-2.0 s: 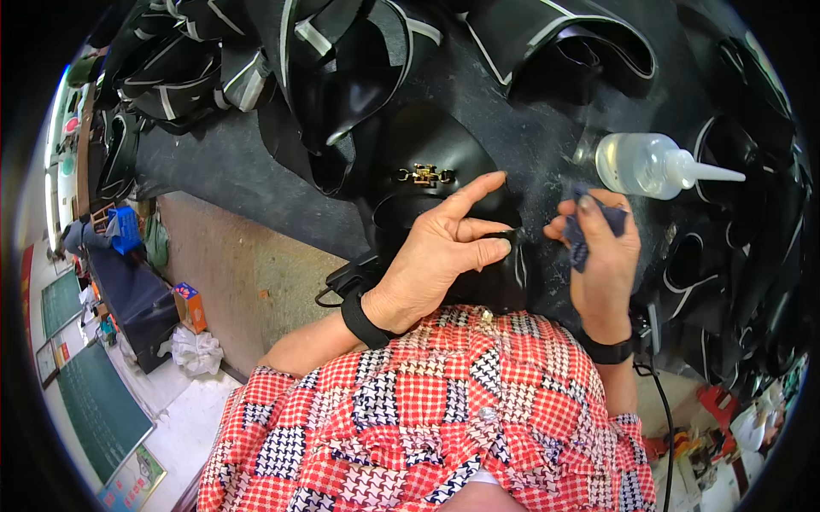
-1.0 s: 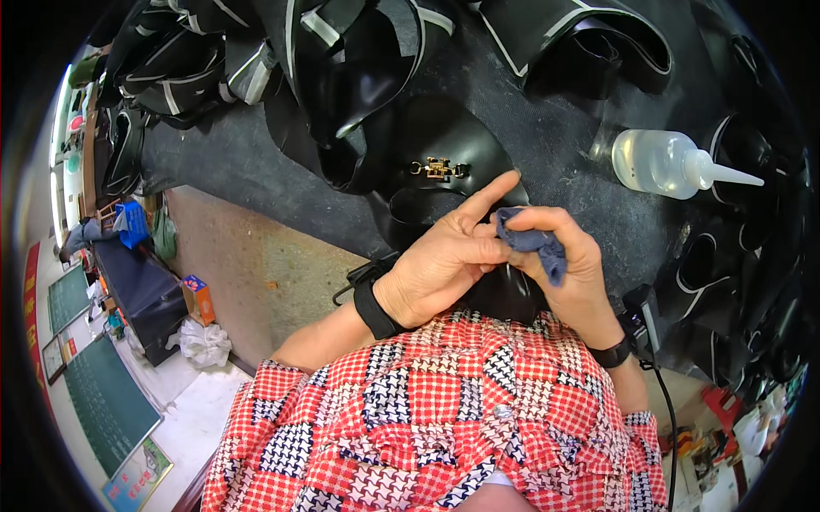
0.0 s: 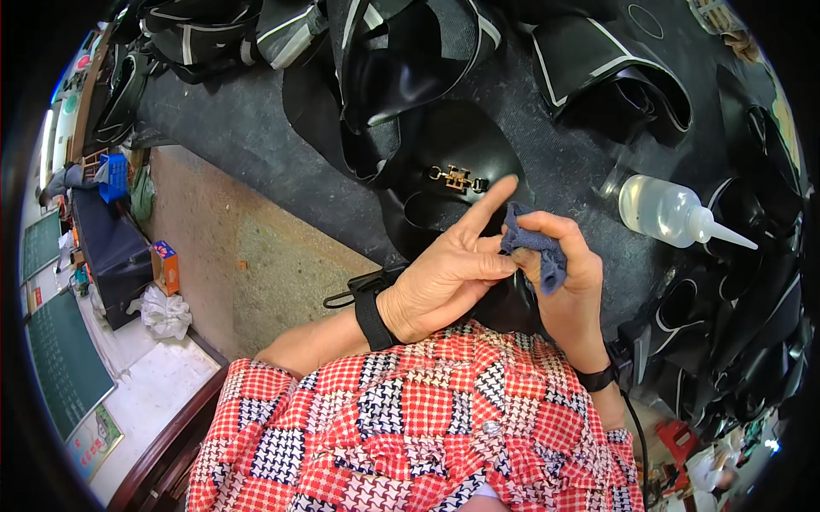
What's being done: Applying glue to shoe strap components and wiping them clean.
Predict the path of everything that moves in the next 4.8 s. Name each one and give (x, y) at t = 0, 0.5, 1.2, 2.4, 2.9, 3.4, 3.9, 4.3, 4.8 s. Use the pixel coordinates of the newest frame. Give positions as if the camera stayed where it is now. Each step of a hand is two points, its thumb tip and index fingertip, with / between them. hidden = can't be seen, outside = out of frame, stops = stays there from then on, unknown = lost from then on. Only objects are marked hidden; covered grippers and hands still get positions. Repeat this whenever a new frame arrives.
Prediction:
black leather shoe upper with gold buckle: (455, 192) (447, 195) (452, 197) (462, 204) (456, 206) (461, 219) (469, 228) (470, 220) (468, 190)
blue wiping cloth: (536, 247) (564, 243) (537, 226) (541, 243) (548, 251) (549, 269) (518, 272) (539, 256) (547, 265)
left hand: (512, 268)/(507, 180) (523, 260)/(475, 144) (511, 277)/(495, 191) (508, 286)/(498, 198) (513, 289)/(495, 198) (505, 297)/(498, 210) (490, 318)/(512, 234) (499, 303)/(519, 248) (519, 265)/(519, 219)
right hand: (516, 253)/(526, 220) (565, 247)/(548, 207) (521, 227)/(529, 211) (523, 246)/(533, 233) (548, 257)/(544, 220) (546, 270)/(536, 247) (512, 277)/(517, 261) (527, 259)/(530, 245) (528, 264)/(544, 246)

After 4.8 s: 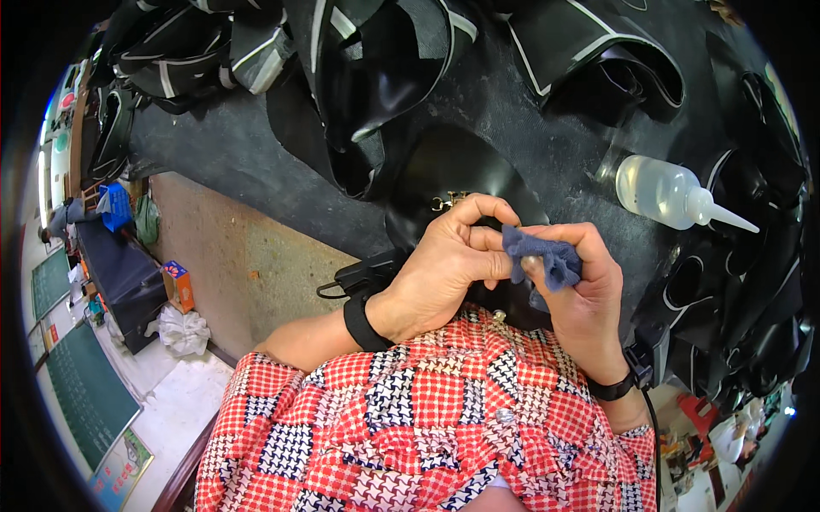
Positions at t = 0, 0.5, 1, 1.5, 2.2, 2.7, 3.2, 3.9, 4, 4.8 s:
black leather shoe upper with gold buckle: (459, 189) (460, 195) (459, 205) (460, 206) (461, 208) (469, 208) (468, 188) (463, 192) (462, 193) (459, 206)
blue wiping cloth: (545, 257) (594, 234) (543, 250) (537, 265) (575, 257) (551, 253) (549, 253) (576, 246) (550, 251) (547, 264)
left hand: (517, 259)/(513, 213) (516, 265)/(509, 193) (518, 270)/(515, 195) (509, 271)/(503, 194) (517, 268)/(511, 198) (524, 278)/(530, 199) (508, 252)/(508, 184) (508, 252)/(507, 182) (505, 256)/(509, 185) (510, 284)/(511, 191)
right hand: (525, 258)/(540, 239) (590, 226)/(590, 215) (526, 248)/(545, 229) (518, 281)/(527, 248) (581, 261)/(565, 229) (520, 256)/(552, 230) (538, 257)/(546, 233) (565, 245)/(566, 222) (537, 255)/(545, 230) (524, 268)/(536, 247)

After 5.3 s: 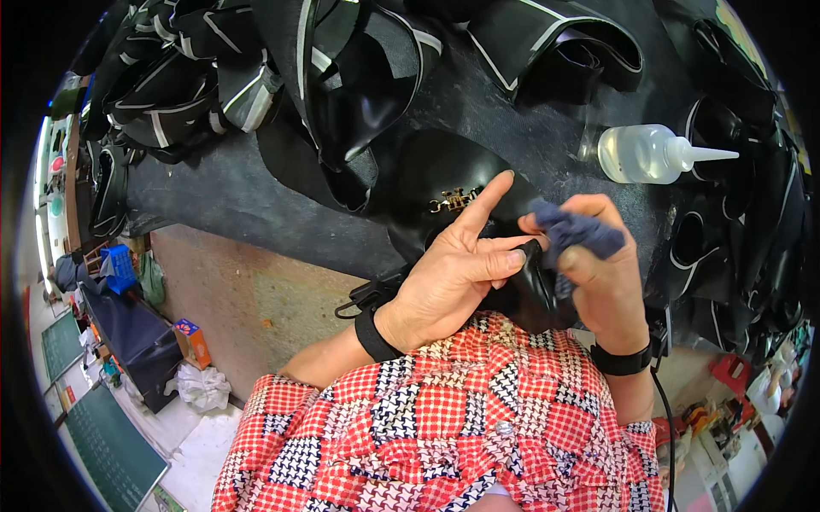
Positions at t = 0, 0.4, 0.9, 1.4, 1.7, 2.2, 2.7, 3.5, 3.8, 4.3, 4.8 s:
black leather shoe upper with gold buckle: (455, 205) (459, 205) (458, 206) (490, 202) (483, 182) (464, 187) (476, 198) (478, 199) (480, 198) (481, 196) (486, 190)
blue wiping cloth: (573, 233) (562, 214) (548, 232) (623, 217) (648, 202) (638, 166) (647, 203) hidden hidden (662, 188) (643, 247)
clear plastic glue bottle with nozzle: (644, 154) (644, 154) (644, 154) (644, 154) (644, 154) (621, 133) (617, 172) (628, 158) (632, 154) (631, 156) (634, 129)
left hand: (521, 254)/(502, 185) (525, 261)/(510, 183) (522, 252)/(509, 182) (508, 234)/(479, 164) (498, 211)/(475, 147) (489, 214)/(466, 154) (511, 223)/(496, 166) (519, 223)/(501, 175) (521, 221)/(502, 175) (520, 219)/(501, 176) (521, 211)/(501, 171)
right hand: (556, 249)/(561, 211) (536, 218)/(551, 201) (529, 244)/(534, 216) (618, 194)/(615, 193) (622, 195)/(660, 146) (602, 155)/(626, 120) (640, 181)/(641, 132) (661, 163)/(645, 123) (667, 160)/(647, 120) (648, 167)/(644, 120) (633, 227)/(633, 199)

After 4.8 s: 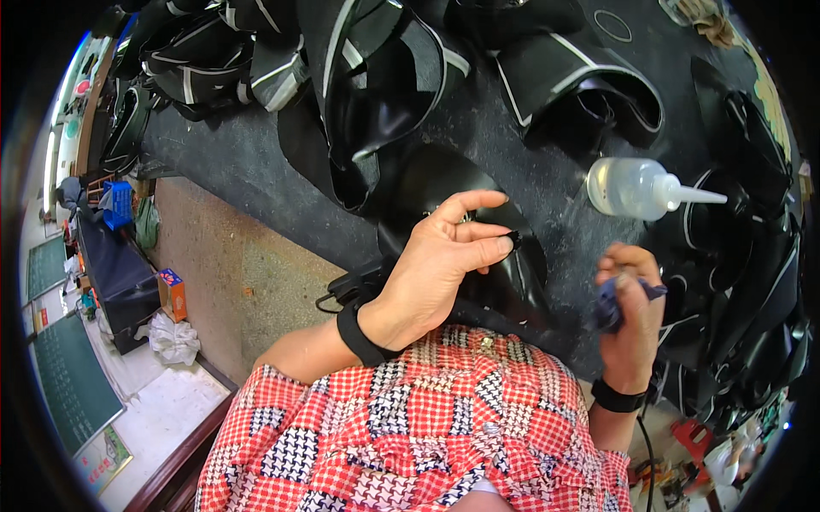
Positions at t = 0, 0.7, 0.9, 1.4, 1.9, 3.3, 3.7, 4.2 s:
black leather shoe upper with gold buckle: (480, 218) (448, 217) (446, 220) (440, 219) (439, 218) (667, 478) hidden hidden
blue wiping cloth: (618, 302) (529, 258) (551, 244) (524, 261) (570, 246) (690, 497) hidden hidden
left hand: (507, 244)/(499, 202) (504, 267)/(509, 209) (512, 274)/(502, 203) (490, 268)/(491, 206) (493, 258)/(485, 200) (545, 455)/(585, 382) (518, 326)/(524, 304) (495, 220)/(502, 198)
right hand: (613, 281)/(619, 255) (513, 254)/(528, 241) (534, 235)/(551, 229) (501, 265)/(515, 241) (558, 241)/(561, 220) (683, 482)/(694, 471) unknown

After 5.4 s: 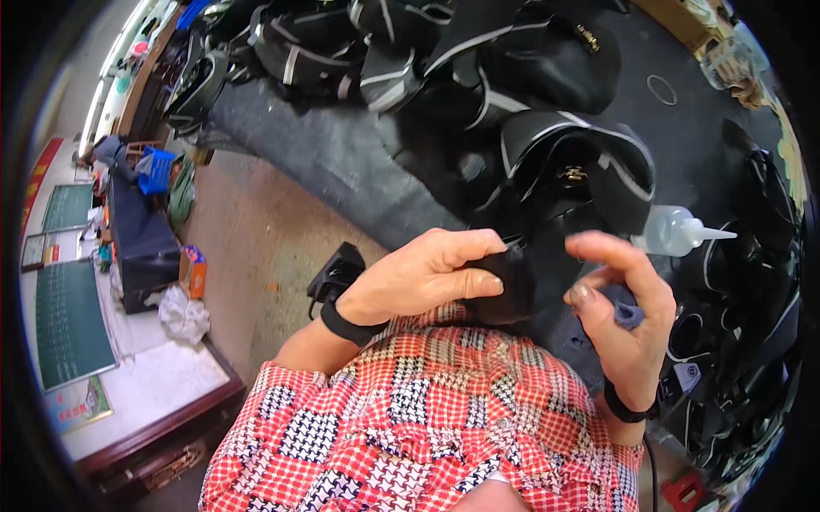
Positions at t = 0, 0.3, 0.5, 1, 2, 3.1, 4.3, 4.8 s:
blue wiping cloth: (618, 311) (548, 294) (556, 283) (582, 288) (674, 267) hidden (619, 336) (543, 308)
clear plastic glue bottle with nozzle: (669, 230) (669, 230) (669, 230) (669, 230) (673, 236) (678, 259) stops
black leather shoe upper with gold buckle: (532, 237) (533, 258) (530, 254) (552, 250) (559, 253) (547, 267) (544, 266) (540, 262)
left hand: (505, 293)/(507, 276) (489, 281)/(496, 275) (492, 266)/(497, 262) (517, 258)/(535, 240) (538, 252)/(551, 241) (549, 288)/(564, 286) (528, 276)/(539, 267) (531, 309)/(547, 296)
right hand: (581, 289)/(587, 236) (522, 279)/(515, 264) (531, 263)/(532, 264) (582, 263)/(583, 266) (650, 242)/(679, 228) (687, 271)/(700, 243) (655, 302)/(619, 300) (527, 310)/(541, 285)

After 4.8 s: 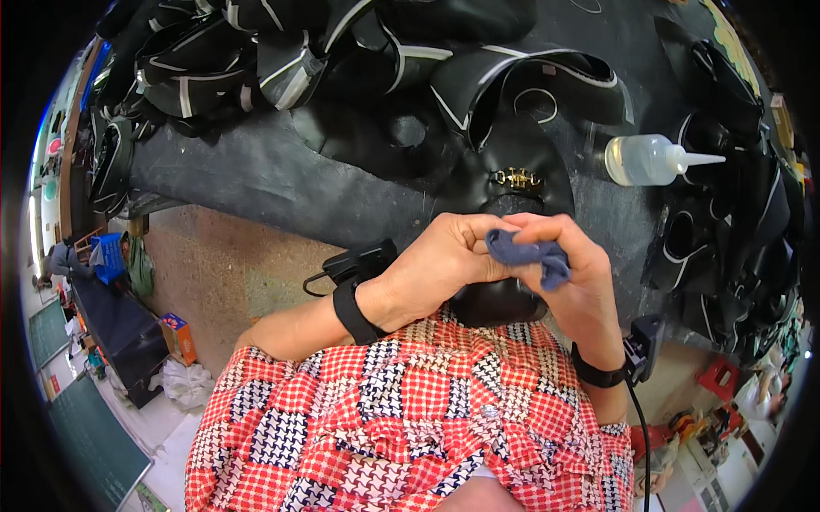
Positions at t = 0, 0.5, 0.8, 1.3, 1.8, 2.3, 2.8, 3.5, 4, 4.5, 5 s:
blue wiping cloth: (530, 256) (600, 220) (544, 266) (577, 213) (560, 238) (588, 229) (589, 191) (617, 199) (550, 231) (562, 225) (665, 241)
black leather shoe upper with gold buckle: (510, 209) (513, 212) (512, 211) (516, 206) (512, 203) (514, 202) (512, 202) (512, 201) (512, 200) (514, 193) (530, 204)
left hand: (519, 261)/(531, 242) (525, 271)/(544, 237) (523, 267)/(533, 250) (533, 258)/(542, 234) (530, 248)/(540, 232) (530, 243)/(543, 230) (535, 247)/(547, 226) (535, 245)/(552, 233) (525, 245)/(544, 234) (523, 239)/(542, 227) (553, 256)/(562, 247)
right hand: (514, 263)/(520, 233) (602, 208)/(583, 197) (525, 278)/(533, 250) (565, 211)/(575, 199) (538, 236)/(548, 215) (576, 230)/(574, 211) (572, 187)/(572, 183) (615, 185)/(601, 180) (529, 227)/(538, 212) (538, 227)/(546, 206) (657, 228)/(658, 217)

